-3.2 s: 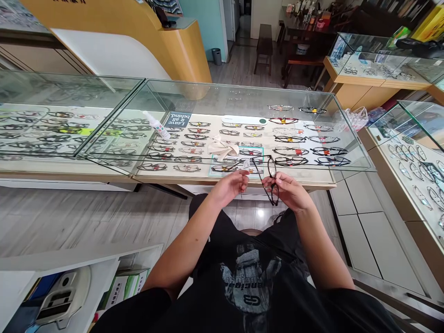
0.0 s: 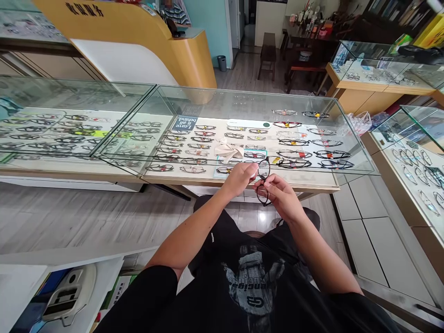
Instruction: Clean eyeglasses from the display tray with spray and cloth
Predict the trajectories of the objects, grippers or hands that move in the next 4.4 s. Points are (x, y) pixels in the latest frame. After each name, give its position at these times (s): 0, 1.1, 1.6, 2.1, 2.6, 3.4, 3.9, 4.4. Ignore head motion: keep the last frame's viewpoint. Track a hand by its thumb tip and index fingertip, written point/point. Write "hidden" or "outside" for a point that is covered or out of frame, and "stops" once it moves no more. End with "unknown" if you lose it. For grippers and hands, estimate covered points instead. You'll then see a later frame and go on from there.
black round-frame eyeglasses: (264, 181) (290, 171) (275, 183) (275, 179) (270, 177) (277, 167) stops
small white spray bottle: (250, 168) (237, 167) (252, 173) (250, 172) (255, 185) (171, 121) (174, 122) (175, 119)
left hand: (258, 162)/(250, 180) (249, 176)/(242, 174) (265, 180)/(251, 166) (266, 184)/(250, 167) (272, 196)/(258, 182) (185, 125)/(177, 123) (186, 126)/(180, 124) (194, 131)/(178, 119)
right hand: (266, 182)/(267, 185) (293, 168)/(293, 176) (276, 178)/(274, 185) (277, 175)/(275, 181) (272, 173)/(271, 177) (279, 166)/(283, 174) stops

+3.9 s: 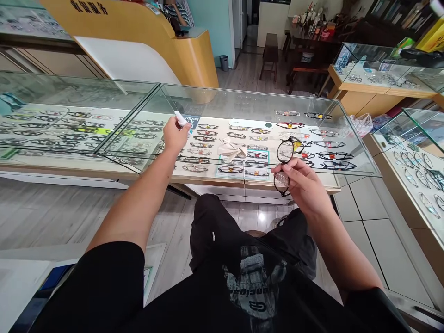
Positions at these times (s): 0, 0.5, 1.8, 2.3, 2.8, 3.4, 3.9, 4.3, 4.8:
black round-frame eyeglasses: (284, 166) (284, 167) (288, 170) (287, 170) (278, 169) (272, 175) (271, 174) (269, 176) (267, 178)
beige cleaning cloth: (232, 152) (232, 152) (234, 143) (232, 142) (259, 157) (265, 164) (263, 166) (264, 167) (261, 170)
left hand: (190, 125)/(184, 123) (198, 130)/(183, 118) (238, 127)/(227, 132) (239, 114)/(227, 123) (261, 147)/(251, 148) (272, 160)/(266, 159) (273, 163)/(267, 156) (275, 171)/(269, 164) (267, 161)/(260, 168)
right hand: (284, 165)/(288, 171) (285, 166)/(288, 171) (290, 168)/(293, 173) (288, 168)/(291, 173) (280, 167)/(283, 172) (271, 172)/(274, 178) (270, 173)/(271, 179) (268, 173)/(268, 180) (264, 177)/(260, 182)

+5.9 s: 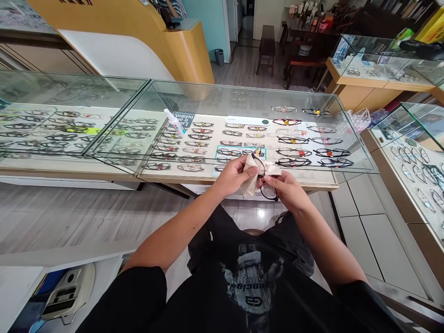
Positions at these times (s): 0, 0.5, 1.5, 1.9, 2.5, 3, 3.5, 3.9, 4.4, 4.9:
left hand: (262, 171)/(257, 168) (265, 171)/(257, 170) (259, 160)/(257, 167) (266, 168)/(257, 168) (269, 170)/(259, 164) (266, 169)/(259, 164) (262, 162)/(258, 165) (261, 162)/(257, 166) (264, 163)/(258, 166) (266, 162)/(260, 164)

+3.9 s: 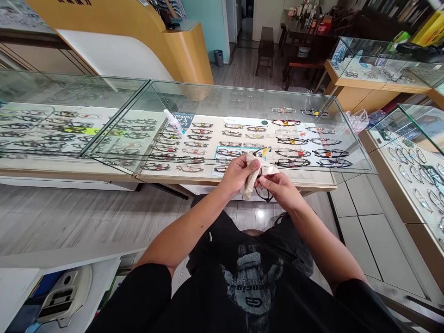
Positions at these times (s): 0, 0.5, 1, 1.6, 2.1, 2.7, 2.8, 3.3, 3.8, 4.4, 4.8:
black round-frame eyeglasses: (262, 179) (261, 178) (264, 176) (279, 169) (267, 163) (266, 163) (266, 164) (268, 162) stops
beige cleaning cloth: (253, 176) (255, 173) (258, 172) (253, 173) (261, 185) stops
left hand: (261, 162)/(256, 166) (264, 163)/(258, 166) (266, 162)/(259, 165) (247, 155)/(249, 163) (264, 169)/(263, 181) (270, 175)/(270, 172) (268, 171)/(268, 173) (270, 177)/(270, 172) (264, 167)/(266, 175) (268, 168)/(267, 174) (272, 177)/(270, 173)
right hand: (260, 178)/(256, 180) (260, 178)/(256, 182) (262, 176)/(257, 182) (282, 169)/(281, 175) (269, 163)/(269, 169) (267, 163)/(268, 167) (267, 164)/(267, 169) (269, 162)/(270, 166) stops

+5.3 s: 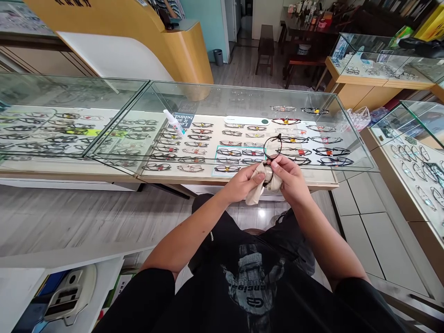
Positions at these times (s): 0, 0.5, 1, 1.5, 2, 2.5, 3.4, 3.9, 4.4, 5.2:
left hand: (268, 175)/(270, 175) (266, 169)/(262, 179) (264, 170)/(265, 176) (268, 172)/(264, 168) (267, 170)/(262, 169) (264, 166)/(266, 173) (265, 164)/(268, 172) (272, 173)/(273, 167) (267, 171)/(270, 172) (272, 179)/(269, 175)

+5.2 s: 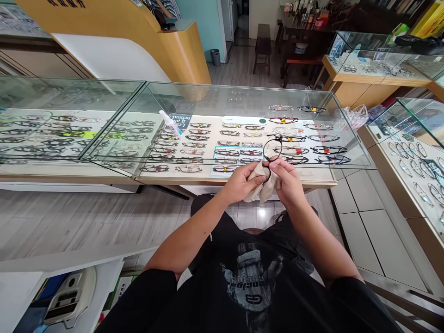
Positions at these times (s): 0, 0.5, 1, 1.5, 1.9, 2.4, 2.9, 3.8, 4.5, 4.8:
black round-frame eyeglasses: (268, 163) (269, 161) (267, 163) (268, 164) (272, 159) (268, 162) (272, 159) (282, 151) (304, 146) (306, 146)
beige cleaning cloth: (262, 183) (261, 182) (262, 183) (263, 184) (266, 181) (263, 181) (266, 181) (238, 154) (209, 144) (217, 148)
left hand: (268, 178)/(266, 174) (264, 168)/(266, 172) (269, 171)/(266, 171) (270, 175)/(267, 170) (268, 169)/(271, 169) (263, 163)/(268, 170) (273, 177)/(272, 171) (228, 140)/(234, 138) (205, 127)/(193, 122) (217, 140)/(211, 133)
right hand: (270, 164)/(270, 168) (271, 163)/(271, 166) (268, 166)/(269, 168) (269, 166)/(269, 168) (274, 161)/(276, 165) (270, 164)/(271, 167) (274, 161)/(274, 166) (283, 152)/(282, 156) (306, 147)/(304, 146) (308, 148)/(305, 146)

